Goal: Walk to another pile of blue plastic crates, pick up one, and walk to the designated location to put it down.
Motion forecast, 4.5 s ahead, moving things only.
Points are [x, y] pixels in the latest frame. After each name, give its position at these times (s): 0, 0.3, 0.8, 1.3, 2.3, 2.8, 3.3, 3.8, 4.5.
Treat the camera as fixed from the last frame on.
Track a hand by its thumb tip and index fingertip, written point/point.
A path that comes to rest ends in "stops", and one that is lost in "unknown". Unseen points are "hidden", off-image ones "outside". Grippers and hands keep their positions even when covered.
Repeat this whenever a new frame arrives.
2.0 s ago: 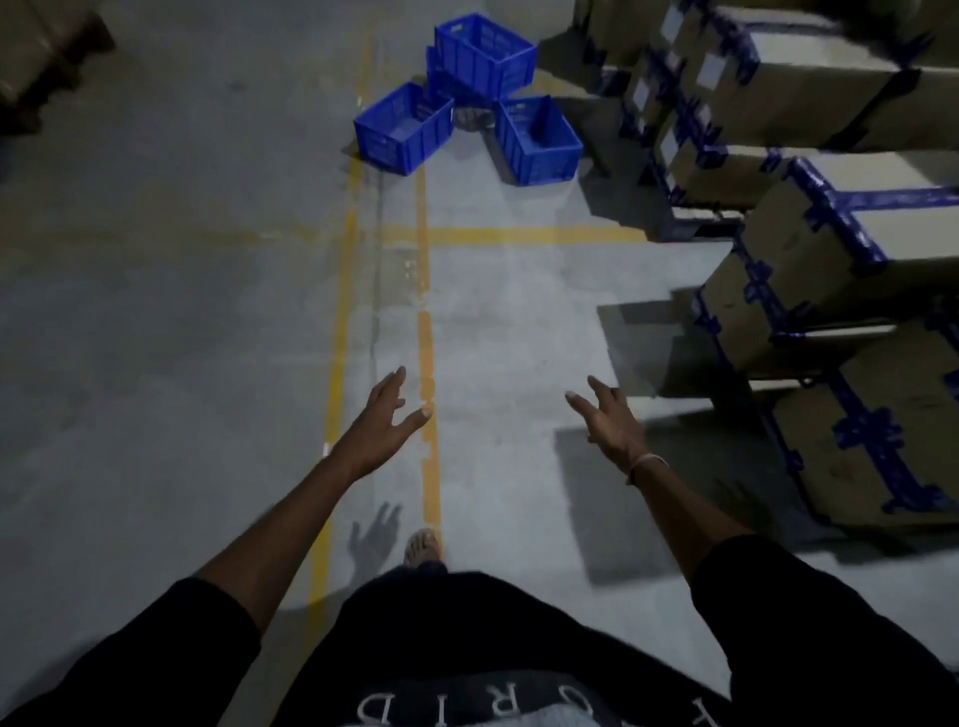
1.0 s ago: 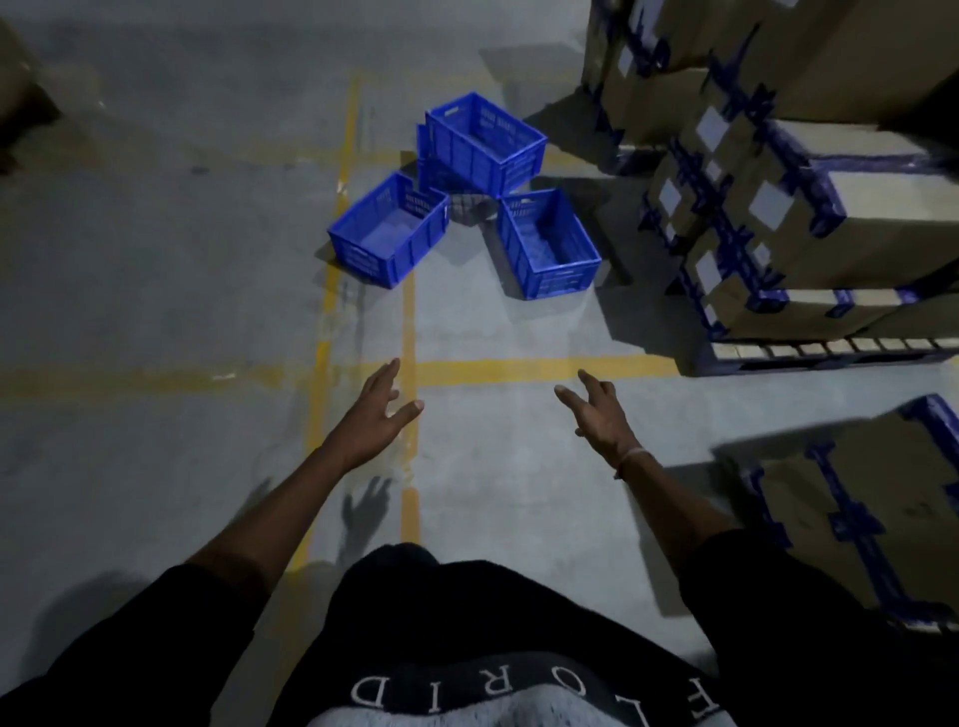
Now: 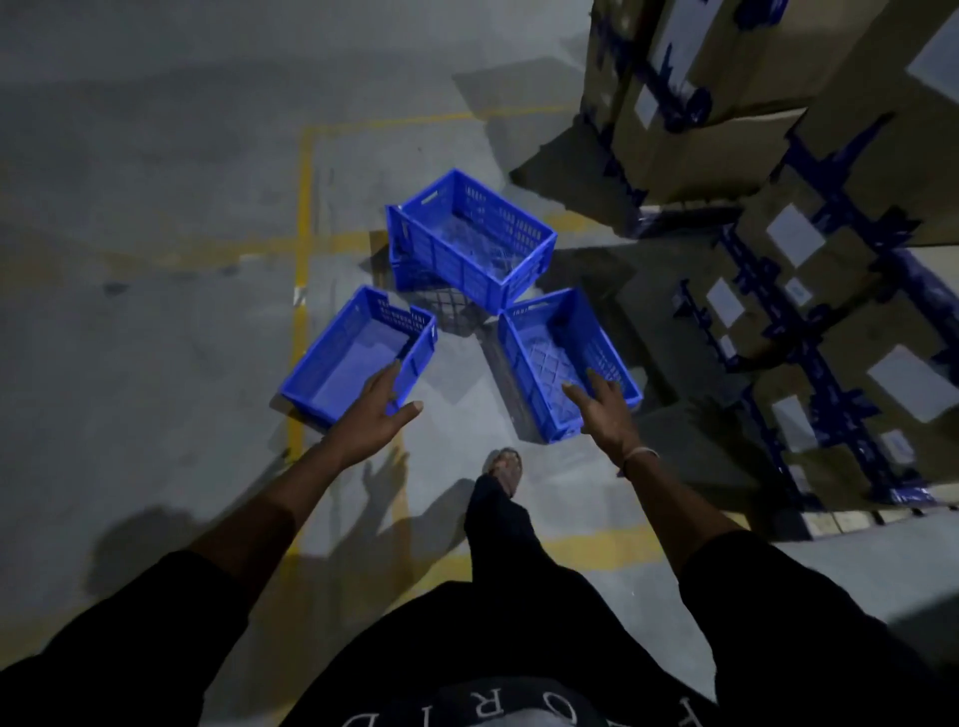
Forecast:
blue plastic crate: [474, 238] [474, 238] [474, 238] [474, 238] [488, 231] [507, 194] [532, 210] [600, 310] [699, 516]
left hand: [421, 402]/[398, 362] [437, 261]/[416, 236] [441, 157]/[430, 138] [440, 174]/[438, 155] [432, 196]/[441, 180] [444, 143]/[460, 127] [473, 138]/[492, 126] [564, 207]/[592, 198] [755, 381]/[804, 392]
right hand: [564, 380]/[585, 371] [549, 242]/[567, 253] [536, 168]/[551, 171] [507, 207]/[532, 201] [536, 254]/[552, 228] [574, 217]/[590, 196] [609, 247]/[627, 233] [666, 403]/[701, 387] [685, 684]/[734, 714]

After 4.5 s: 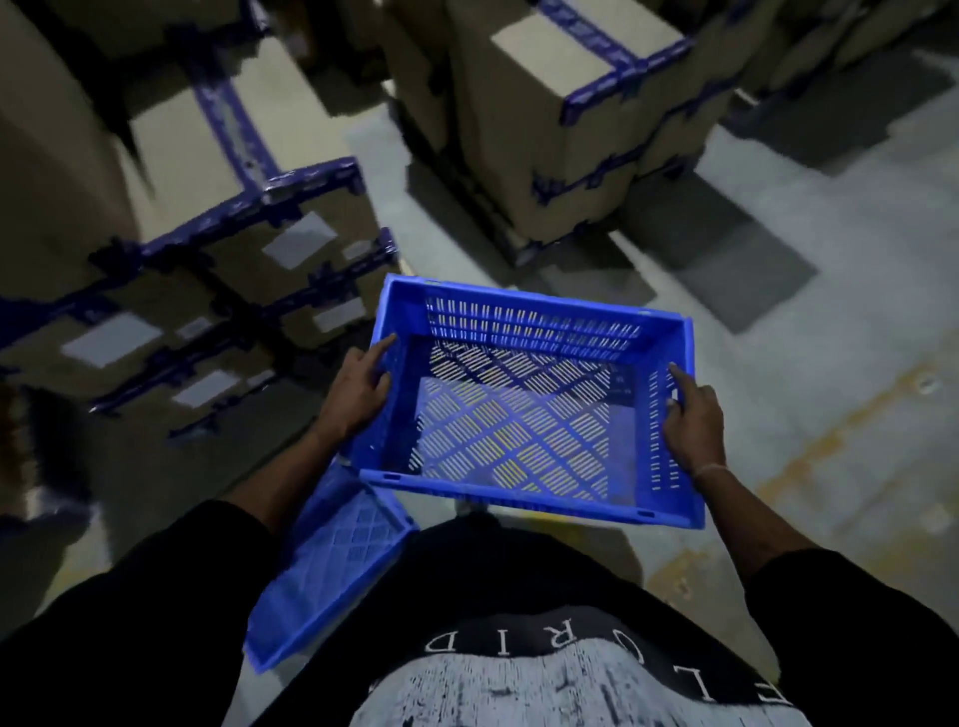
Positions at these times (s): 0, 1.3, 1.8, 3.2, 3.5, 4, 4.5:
blue plastic crate: [529, 405] [860, 238] outside outside outside outside outside
left hand: [387, 378]/[391, 336] [774, 149]/[803, 123] [910, 94]/[938, 69] outside outside outside outside
right hand: [674, 404]/[673, 370] outside outside outside outside outside outside

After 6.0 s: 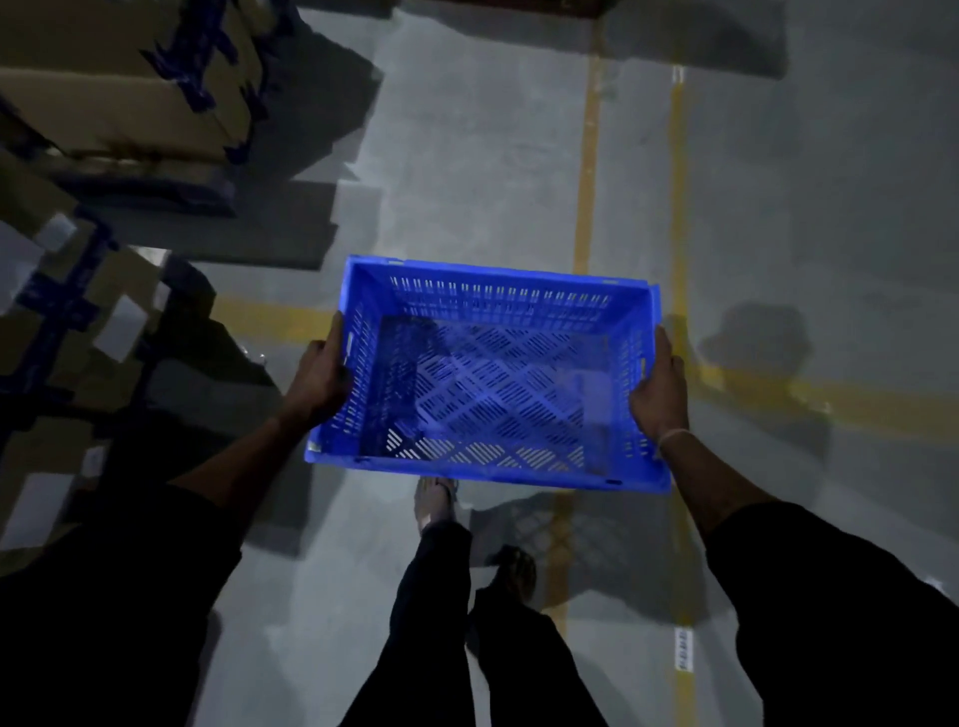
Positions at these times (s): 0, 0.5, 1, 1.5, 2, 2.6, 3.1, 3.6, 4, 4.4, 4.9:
blue plastic crate: [494, 375] [496, 324] [501, 332] [503, 329] [499, 330] [499, 330] [499, 330] [499, 330] [499, 330] [499, 330] hidden
left hand: [346, 371]/[339, 311] [380, 313]/[368, 271] [385, 316]/[380, 275] [404, 344]/[381, 293] [412, 342]/[388, 291] [415, 328]/[385, 286] [369, 369]/[310, 312] [352, 602]/[224, 583] outside outside outside
right hand: [647, 387]/[662, 332] [612, 332]/[631, 291] [614, 343]/[634, 298] [606, 354]/[630, 309] [592, 347]/[616, 311] [561, 344]/[598, 305] [468, 320]/[500, 252] [397, 450]/[373, 357] outside/[199, 671] outside outside

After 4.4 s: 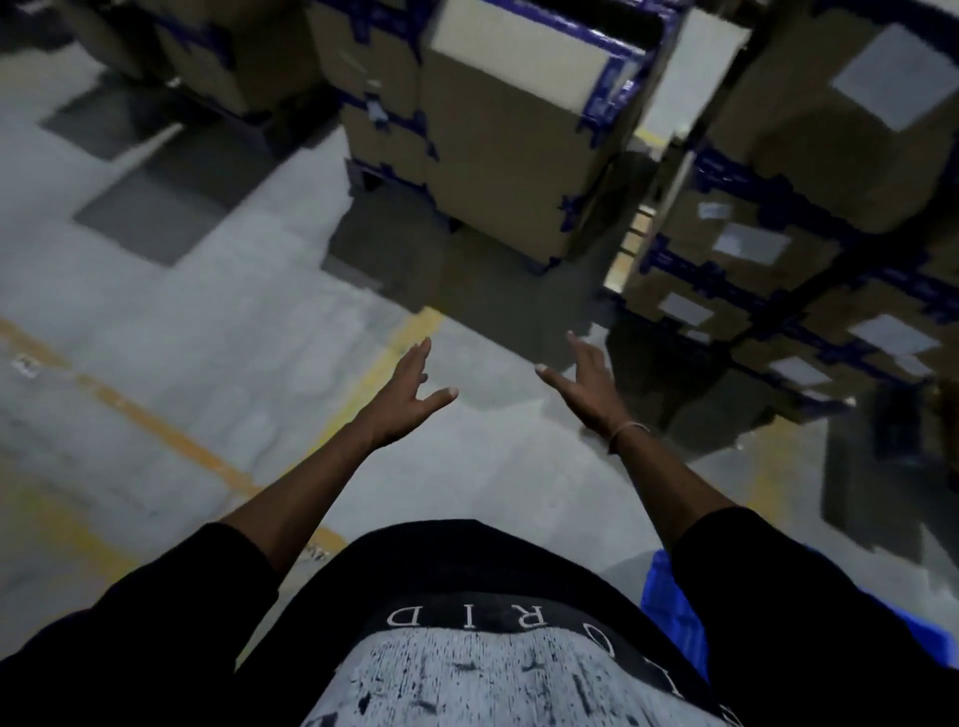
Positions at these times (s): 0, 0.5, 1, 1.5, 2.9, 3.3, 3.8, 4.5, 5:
left hand: [458, 389]/[430, 338] [274, 299]/[232, 273] [151, 202]/[94, 202] outside outside outside outside outside outside
right hand: [539, 367]/[567, 336] [363, 247]/[380, 221] [226, 131]/[241, 123] [46, 96]/[76, 93] outside outside outside outside outside

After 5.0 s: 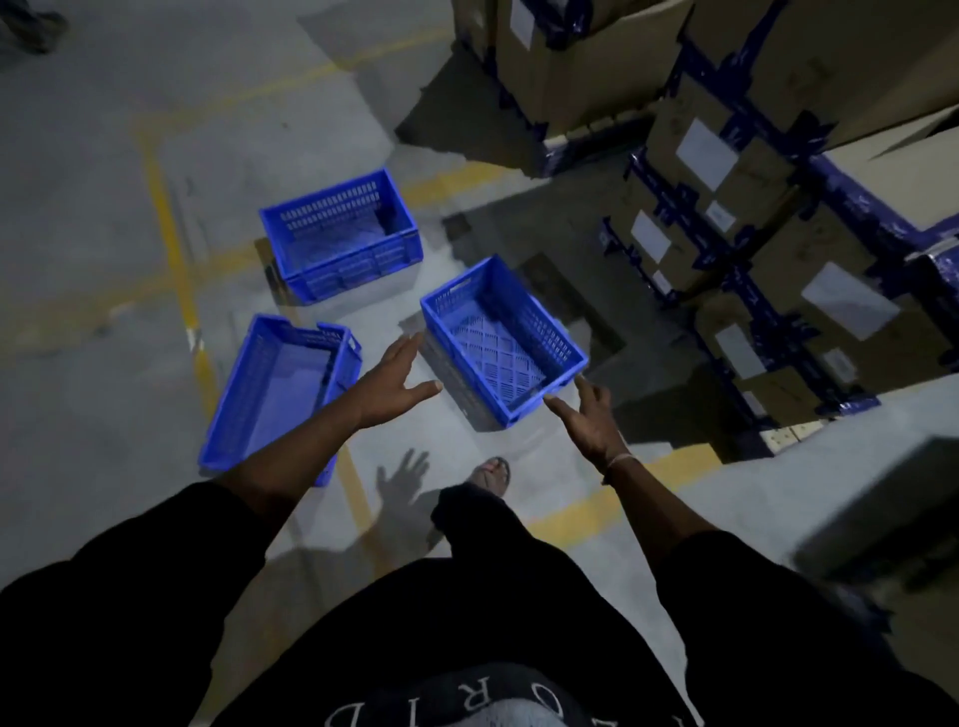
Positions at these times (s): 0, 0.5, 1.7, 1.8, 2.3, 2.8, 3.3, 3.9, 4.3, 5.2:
blue plastic crate: [502, 339] [502, 339] [502, 344] [503, 346] [508, 337] [514, 303] [533, 311] [599, 468] [661, 639] outside
left hand: [441, 382]/[418, 330] [451, 257]/[452, 225] [469, 294]/[478, 275] [471, 291]/[477, 274] [464, 270]/[480, 256] [458, 190]/[492, 174] [496, 168]/[536, 151] [614, 304]/[679, 301] [750, 462]/[828, 496] outside
right hand: [547, 392]/[574, 374] [537, 290]/[562, 290] [531, 358]/[552, 370] [534, 360]/[553, 371] [545, 367]/[567, 368] [558, 362]/[589, 355] [559, 416]/[598, 407] [583, 654]/[629, 674] outside outside

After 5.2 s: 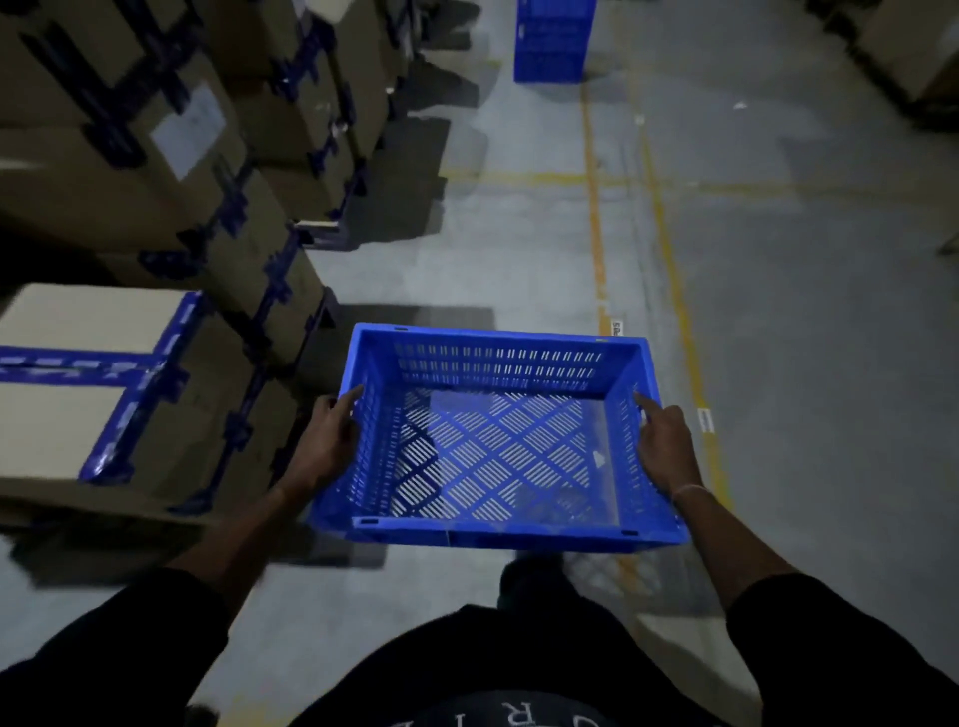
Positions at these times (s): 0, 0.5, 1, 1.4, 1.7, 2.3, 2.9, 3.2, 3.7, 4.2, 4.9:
blue plastic crate: [499, 439] [550, 263] [533, 156] [544, 98] [557, 46] outside outside outside outside outside outside
left hand: [351, 430]/[360, 392] [429, 260]/[434, 224] [445, 140]/[448, 122] [472, 84]/[472, 68] [490, 36]/[490, 21] outside outside outside outside outside outside
right hand: [646, 424]/[640, 396] [669, 257]/[670, 234] [621, 161]/[630, 142] [617, 101]/[626, 85] [626, 48]/[633, 33] outside outside outside outside outside outside

